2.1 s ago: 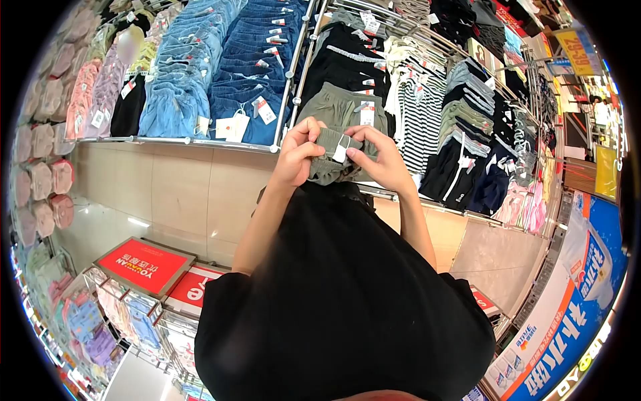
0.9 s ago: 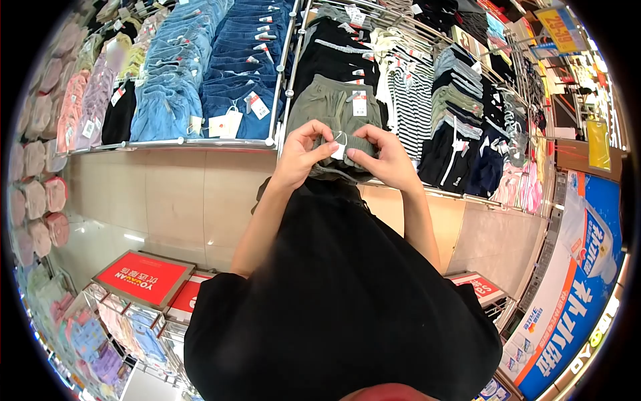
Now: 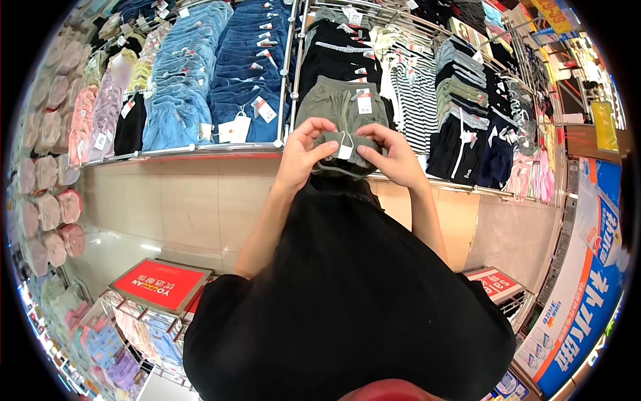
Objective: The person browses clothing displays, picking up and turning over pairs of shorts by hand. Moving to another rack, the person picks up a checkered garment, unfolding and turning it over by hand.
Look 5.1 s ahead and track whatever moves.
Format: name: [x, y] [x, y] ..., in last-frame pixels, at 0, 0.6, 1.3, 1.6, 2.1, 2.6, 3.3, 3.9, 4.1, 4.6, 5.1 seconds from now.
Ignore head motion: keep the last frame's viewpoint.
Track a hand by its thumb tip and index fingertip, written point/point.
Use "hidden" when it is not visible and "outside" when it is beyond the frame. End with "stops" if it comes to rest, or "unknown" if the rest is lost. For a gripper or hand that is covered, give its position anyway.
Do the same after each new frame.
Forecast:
olive green cuffed pants: [343, 156] [348, 153] [360, 157] [359, 151] [362, 149] [372, 142] [372, 143] [367, 136] [364, 133] [370, 123] [366, 122]
left hand: [337, 144]/[336, 133] [327, 141]/[324, 137] [367, 147]/[362, 138] [363, 144]/[347, 151] [358, 141]/[347, 151] [357, 130]/[348, 141] [361, 132]/[351, 142] [356, 122]/[348, 133] [357, 128]/[348, 134] [344, 149]/[343, 142] [340, 136]/[332, 128]
right hand: [361, 150]/[357, 139] [375, 146]/[384, 152] [374, 132]/[371, 139] [382, 126]/[383, 121] [384, 128]/[382, 125] [407, 125]/[408, 121] [403, 128]/[406, 123] [396, 134]/[401, 121] [383, 142]/[386, 119] [407, 130]/[416, 110] [406, 132]/[423, 109]

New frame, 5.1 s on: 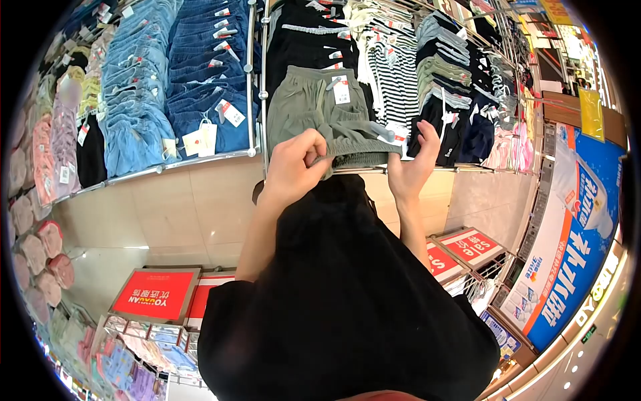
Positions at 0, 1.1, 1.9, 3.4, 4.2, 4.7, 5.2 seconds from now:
olive green cuffed pants: [356, 142] [355, 133] [322, 134] [389, 156] [449, 180] [427, 133] [355, 166]
left hand: [327, 162]/[319, 156] [349, 155]/[334, 147] [326, 139]/[314, 126] [366, 175]/[356, 167] [385, 166]/[390, 146] [338, 194]/[335, 194] [326, 182]/[332, 165]
right hand: [399, 146]/[420, 124] [397, 129]/[404, 143] [336, 156]/[337, 121] [429, 150]/[425, 140] [496, 181]/[506, 190] [494, 106]/[481, 95] [387, 154]/[380, 128]

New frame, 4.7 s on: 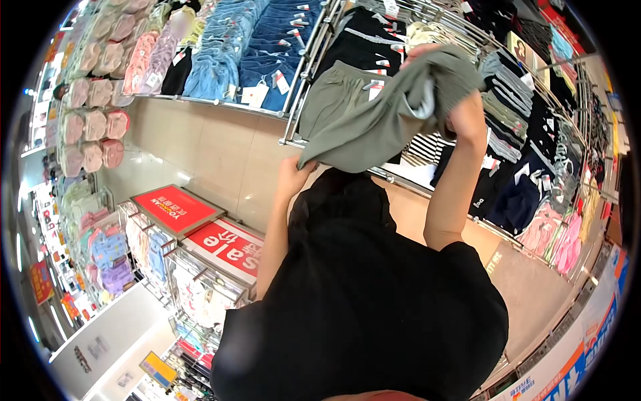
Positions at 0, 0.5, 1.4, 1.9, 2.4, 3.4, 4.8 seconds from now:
olive green cuffed pants: [391, 115] [324, 132] [313, 131] [307, 122] [304, 128] [296, 134] [294, 133]
left hand: [315, 161]/[314, 161] [291, 131]/[308, 126] [318, 132]/[320, 109] [302, 118]/[304, 105] [286, 118]/[286, 109] [293, 125]/[292, 115] [286, 121]/[287, 120]
right hand: [433, 70]/[414, 58] [358, 133]/[366, 114] [326, 121]/[327, 118] [321, 117]/[323, 107] [329, 119]/[329, 105] [308, 125]/[312, 115] [299, 118]/[301, 122]

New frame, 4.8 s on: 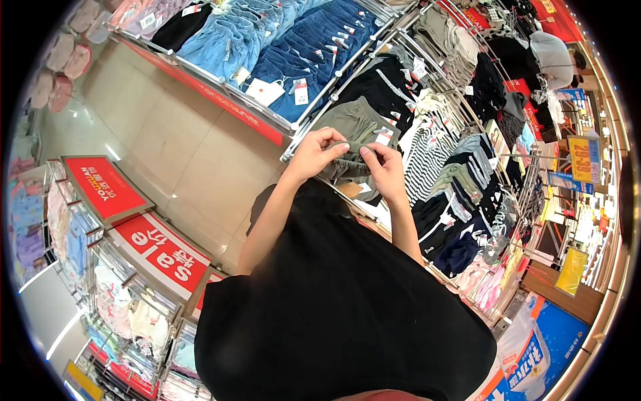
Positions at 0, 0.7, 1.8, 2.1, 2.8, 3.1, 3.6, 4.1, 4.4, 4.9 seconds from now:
olive green cuffed pants: [349, 162] [352, 164] [346, 154] [347, 152] [382, 148] [370, 144] [364, 146] [370, 143] [378, 143] [375, 138]
left hand: [347, 148]/[345, 146] [341, 150]/[344, 142] [335, 127]/[339, 122] [336, 124]/[335, 117] [349, 119]/[351, 117] [351, 123]/[352, 122] [356, 139]/[355, 133] [350, 148]/[348, 129] [368, 155]/[375, 143] [373, 151]/[373, 148]
right hand: [362, 151]/[359, 154] [372, 162]/[375, 156] [346, 182]/[348, 178] [347, 182]/[354, 172] [437, 147]/[441, 136] [384, 166]/[385, 163] [336, 173]/[337, 183] [365, 166]/[367, 163] [392, 163]/[392, 159] [372, 155]/[390, 143]

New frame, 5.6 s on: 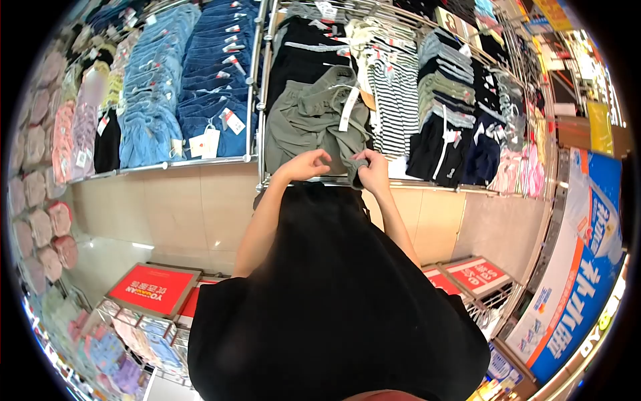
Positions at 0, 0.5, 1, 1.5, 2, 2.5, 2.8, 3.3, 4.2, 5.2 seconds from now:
olive green cuffed pants: [329, 122] [334, 121] [341, 124] [317, 119] [317, 119] [317, 119] [317, 119] [317, 119] hidden hidden
left hand: [326, 169]/[327, 160] [323, 163]/[310, 146] [342, 163]/[335, 154] [346, 193]/[330, 173] [275, 241]/[267, 228] [276, 311]/[278, 308] [299, 296]/[299, 294] [197, 306]/[201, 303] [133, 278]/[138, 275] [83, 262]/[85, 261]
right hand: [364, 166]/[359, 160] [394, 188]/[399, 187] [411, 160]/[413, 148] [409, 151]/[398, 132] [283, 234]/[273, 222] [218, 246]/[218, 241] [227, 220]/[232, 219] [181, 192]/[191, 193] [114, 165]/[129, 171] [74, 173]/[81, 180]

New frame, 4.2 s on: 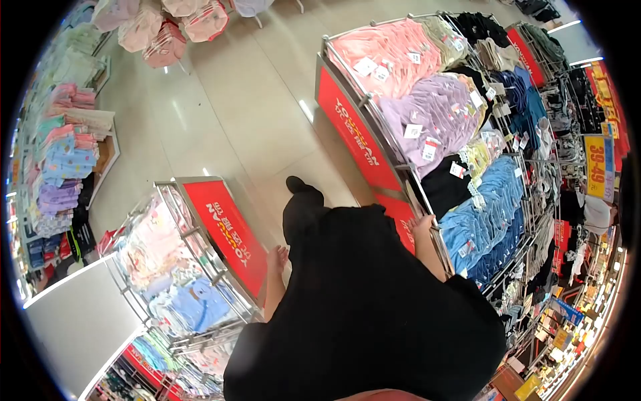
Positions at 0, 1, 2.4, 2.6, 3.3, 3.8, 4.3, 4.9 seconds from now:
left hand: [275, 245]/[278, 244] [221, 132]/[221, 132] outside outside outside outside outside outside
right hand: [436, 212]/[419, 215] [377, 101]/[357, 105] [364, 38]/[354, 50] [380, 42]/[367, 47] [430, 23]/[423, 27] [454, 13]/[452, 19] [477, 13]/[474, 18] [485, 18]/[481, 20]

